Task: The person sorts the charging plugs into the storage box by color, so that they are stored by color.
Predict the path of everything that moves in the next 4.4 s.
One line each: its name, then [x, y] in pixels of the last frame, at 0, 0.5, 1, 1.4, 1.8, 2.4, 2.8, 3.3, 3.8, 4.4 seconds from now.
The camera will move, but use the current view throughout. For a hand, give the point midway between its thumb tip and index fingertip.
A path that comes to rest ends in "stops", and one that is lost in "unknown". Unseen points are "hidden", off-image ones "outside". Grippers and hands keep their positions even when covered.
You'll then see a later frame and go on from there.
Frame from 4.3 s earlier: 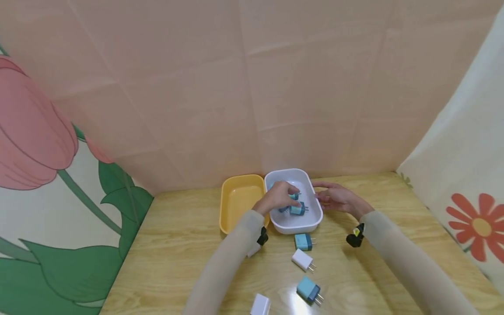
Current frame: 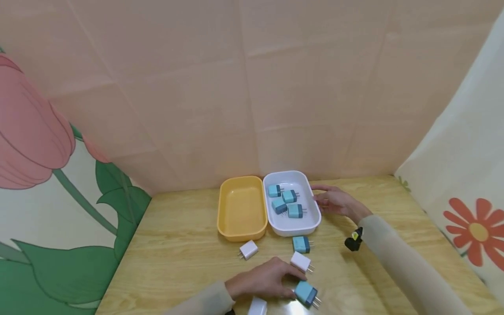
blue charging plug: [306, 293] [305, 295] [305, 296] [306, 297] [306, 298] [304, 295] [304, 293] [302, 284] [296, 269] [291, 242]
left hand: [312, 289] [312, 291] [311, 293] [312, 294] [313, 295] [311, 294] [310, 292] [309, 282] [302, 267] [297, 242]

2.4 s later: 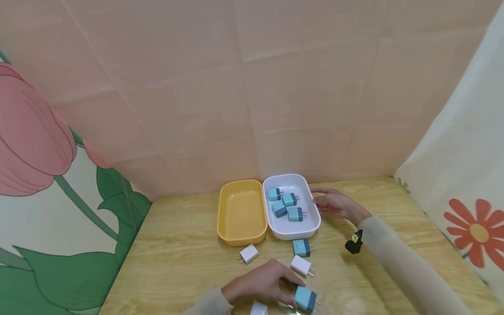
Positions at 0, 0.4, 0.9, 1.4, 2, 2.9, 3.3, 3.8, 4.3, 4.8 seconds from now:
blue charging plug: [305, 298] [304, 297] [302, 287] [296, 272] [291, 245] [290, 220] [288, 213] stops
left hand: [312, 298] [310, 295] [309, 286] [303, 270] [297, 245] [297, 221] [294, 213] stops

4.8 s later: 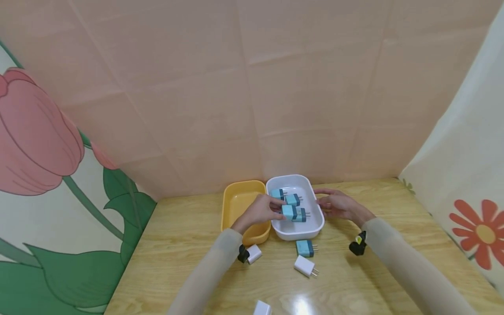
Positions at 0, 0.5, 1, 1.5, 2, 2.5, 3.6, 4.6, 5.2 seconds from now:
blue charging plug: [289, 213] [288, 216] [286, 226] stops
left hand: [296, 212] [297, 212] [299, 211] [302, 218] [307, 227] [310, 236] [311, 250] stops

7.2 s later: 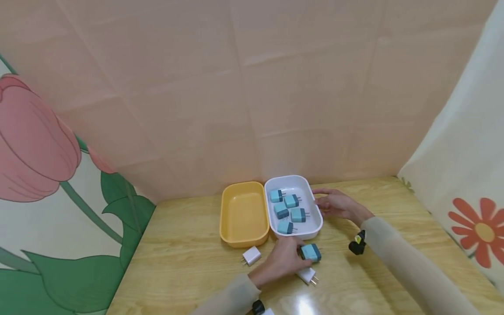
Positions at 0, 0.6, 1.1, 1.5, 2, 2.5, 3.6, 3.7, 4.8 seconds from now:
blue charging plug: [311, 253] [308, 245] [304, 243] [300, 234] [298, 224] [294, 216] [295, 210] [296, 212] [305, 219]
left hand: [318, 261] [317, 247] [312, 244] [308, 235] [305, 225] [301, 216] [303, 211] [305, 211] [314, 219]

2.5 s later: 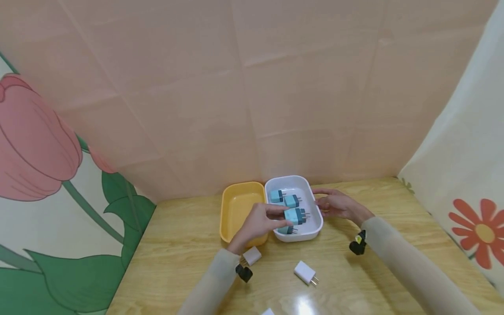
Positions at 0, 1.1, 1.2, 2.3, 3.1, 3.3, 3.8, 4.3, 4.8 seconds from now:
blue charging plug: [294, 216] [295, 211] [296, 212] [305, 219] [305, 227] stops
left hand: [301, 217] [303, 211] [305, 212] [314, 220] [303, 207] [298, 206] [287, 203] [275, 202] [264, 202]
right hand: [323, 197] [322, 197] [323, 197] [323, 197] [323, 198] [323, 197] [323, 198] [325, 203] [328, 211]

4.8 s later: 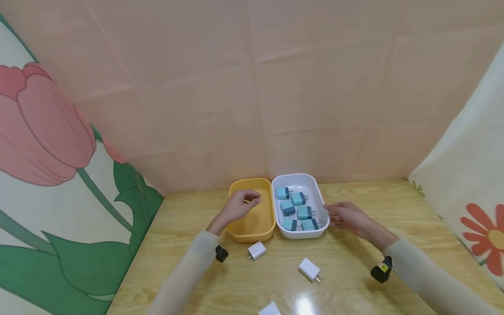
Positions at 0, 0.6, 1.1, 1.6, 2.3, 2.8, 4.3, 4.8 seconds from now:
left hand: [270, 199] [252, 197] [234, 193] [232, 194] [238, 198] stops
right hand: [334, 210] [337, 222] [333, 242] [325, 263] [322, 271] [321, 274] [320, 276] [321, 278]

